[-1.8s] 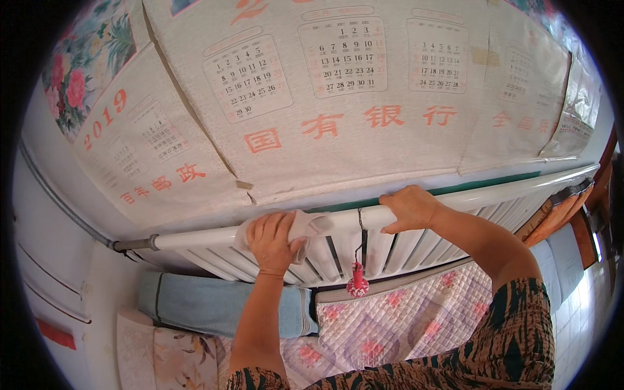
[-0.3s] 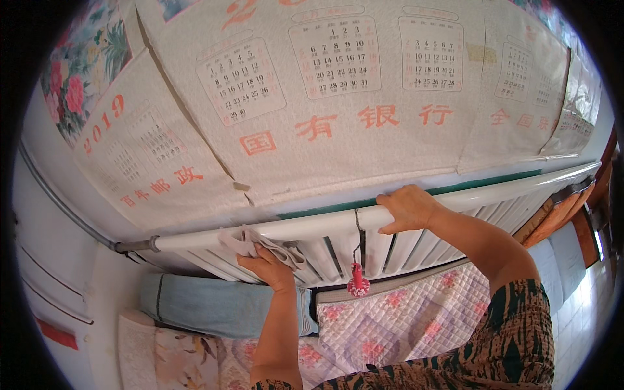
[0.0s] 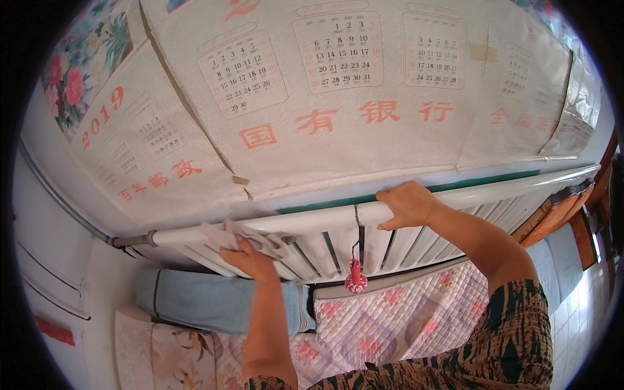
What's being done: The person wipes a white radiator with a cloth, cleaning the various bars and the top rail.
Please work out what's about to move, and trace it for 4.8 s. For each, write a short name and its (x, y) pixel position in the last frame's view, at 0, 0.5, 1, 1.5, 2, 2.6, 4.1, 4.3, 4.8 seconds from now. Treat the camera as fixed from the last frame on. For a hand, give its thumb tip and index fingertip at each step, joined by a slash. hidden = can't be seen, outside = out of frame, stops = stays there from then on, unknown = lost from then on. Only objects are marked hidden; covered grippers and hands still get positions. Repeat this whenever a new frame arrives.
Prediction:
light grey cleaning cloth: (244, 240) (272, 253) (300, 254) (317, 290) (316, 254) (323, 270) (248, 226) (203, 235) (185, 230)
left hand: (239, 238)/(227, 238) (270, 252)/(256, 247) (291, 252)/(277, 245) (307, 286)/(298, 280) (314, 267)/(314, 253) (328, 273)/(331, 261) (256, 238)/(243, 216) (204, 242)/(191, 224) (191, 233)/(185, 220)

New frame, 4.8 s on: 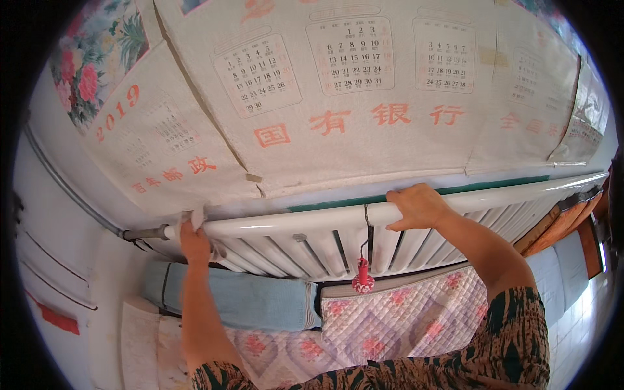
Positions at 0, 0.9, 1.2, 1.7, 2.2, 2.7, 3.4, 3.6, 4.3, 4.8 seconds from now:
light grey cleaning cloth: (195, 226) (276, 221) (274, 221) (273, 232) (279, 240) (302, 214) (227, 225) (226, 226) (230, 224) (236, 221)
left hand: (200, 229)/(195, 216) (293, 236)/(281, 209) (288, 239)/(277, 214) (279, 253)/(273, 229) (277, 261)/(276, 238) (304, 240)/(305, 207) (228, 243)/(223, 216) (223, 243)/(223, 216) (225, 241)/(228, 215) (229, 240)/(234, 214)
right hand: (393, 227)/(399, 204) (390, 226)/(394, 202) (388, 227)/(393, 203) (389, 226)/(394, 202) (388, 226)/(394, 203) (391, 226)/(396, 202) (392, 228)/(396, 203) (374, 232)/(366, 205) (325, 237)/(327, 213) (292, 241)/(299, 216)

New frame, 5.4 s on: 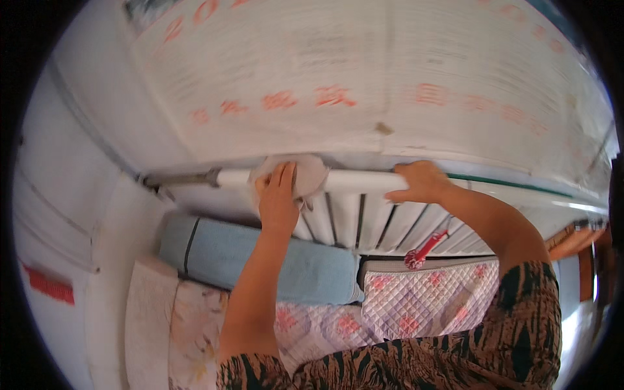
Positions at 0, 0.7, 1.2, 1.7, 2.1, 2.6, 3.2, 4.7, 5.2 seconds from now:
light grey cleaning cloth: (293, 176) (254, 186) (270, 233) (289, 227) (246, 214) (285, 180) (305, 180) (258, 225) (306, 178)
left hand: (291, 200)/(291, 166) (267, 202)/(238, 183) (259, 219)/(259, 220) (299, 224)/(288, 218) (255, 210)/(241, 205) (292, 203)/(281, 169) (313, 203)/(303, 170) (270, 228)/(256, 218) (308, 197)/(308, 169)

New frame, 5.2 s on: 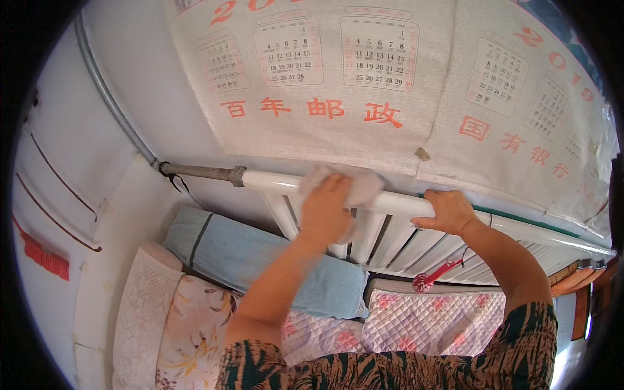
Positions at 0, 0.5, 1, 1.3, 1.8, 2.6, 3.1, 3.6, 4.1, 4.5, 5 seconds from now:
light grey cleaning cloth: (343, 188) (332, 188) (289, 217) (310, 244) (347, 250) (374, 326) (435, 190) (426, 201) (420, 202) (362, 189) (432, 204)
left hand: (342, 207)/(347, 179) (327, 208)/(332, 179) (295, 213)/(280, 203) (303, 235)/(303, 235) (347, 253)/(343, 243) (368, 329)/(372, 315) (318, 308)/(307, 299) (322, 230)/(314, 203) (324, 191)/(330, 177) (323, 198)/(326, 184) (321, 200)/(328, 185)
right hand: (415, 222)/(431, 204) (417, 222)/(433, 204) (421, 223)/(438, 206) (419, 223)/(436, 206) (417, 221)/(432, 201) (373, 329)/(373, 313) (457, 215)/(446, 190) (427, 229)/(436, 195) (431, 226)/(428, 198) (375, 207)/(363, 183) (448, 223)/(441, 197)

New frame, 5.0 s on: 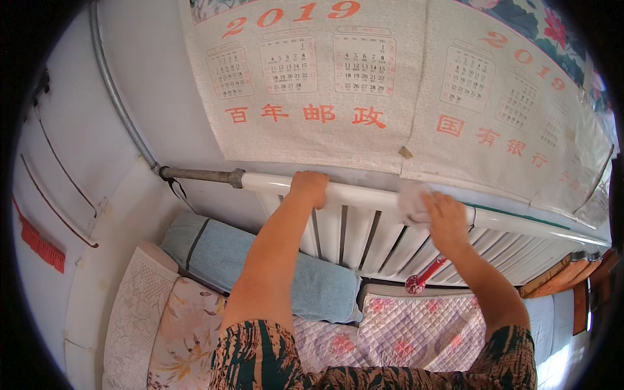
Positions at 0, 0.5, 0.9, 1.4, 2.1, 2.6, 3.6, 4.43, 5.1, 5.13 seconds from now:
light grey cleaning cloth: (417, 203) (387, 197) (362, 199) (354, 229) (360, 278) (377, 228) (361, 274) (430, 203) (499, 214) (496, 214)
left hand: (314, 204)/(321, 191) (315, 204)/(319, 191) (312, 210)/(315, 192) (312, 205)/(317, 190) (317, 201)/(325, 189) (308, 206)/(315, 194) (307, 207)/(314, 189) (304, 202)/(313, 183) (301, 206)/(308, 184) (300, 206)/(308, 185)
right hand: (434, 220)/(425, 195) (404, 215)/(394, 193) (383, 215)/(368, 197) (370, 249)/(359, 224) (364, 268)/(360, 270) (379, 244)/(389, 226) (373, 269)/(365, 266) (439, 232)/(443, 201) (503, 234)/(512, 209) (497, 236)/(506, 210)

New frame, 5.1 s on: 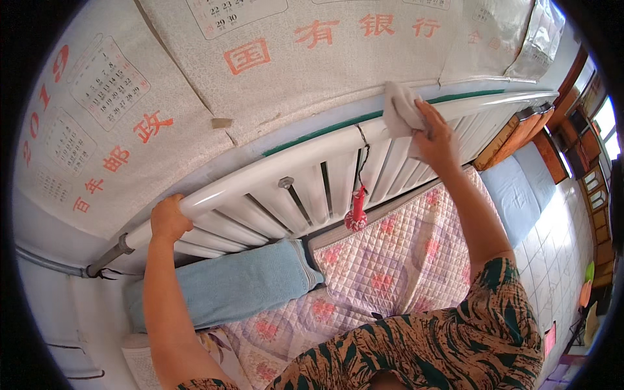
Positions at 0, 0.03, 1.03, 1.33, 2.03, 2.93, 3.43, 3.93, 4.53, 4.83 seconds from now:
light grey cleaning cloth: (403, 111) (398, 114) (327, 188) (326, 211) (328, 223) (301, 218) (305, 226) (273, 214) (258, 217) (272, 238)
right hand: (419, 132)/(416, 99) (411, 138)/(408, 104) (322, 206)/(328, 183) (322, 218)/(333, 200) (322, 223)/(333, 213) (302, 206)/(299, 200) (301, 227)/(307, 217) (274, 232)/(273, 213) (257, 225)/(261, 208) (264, 234)/(270, 227)

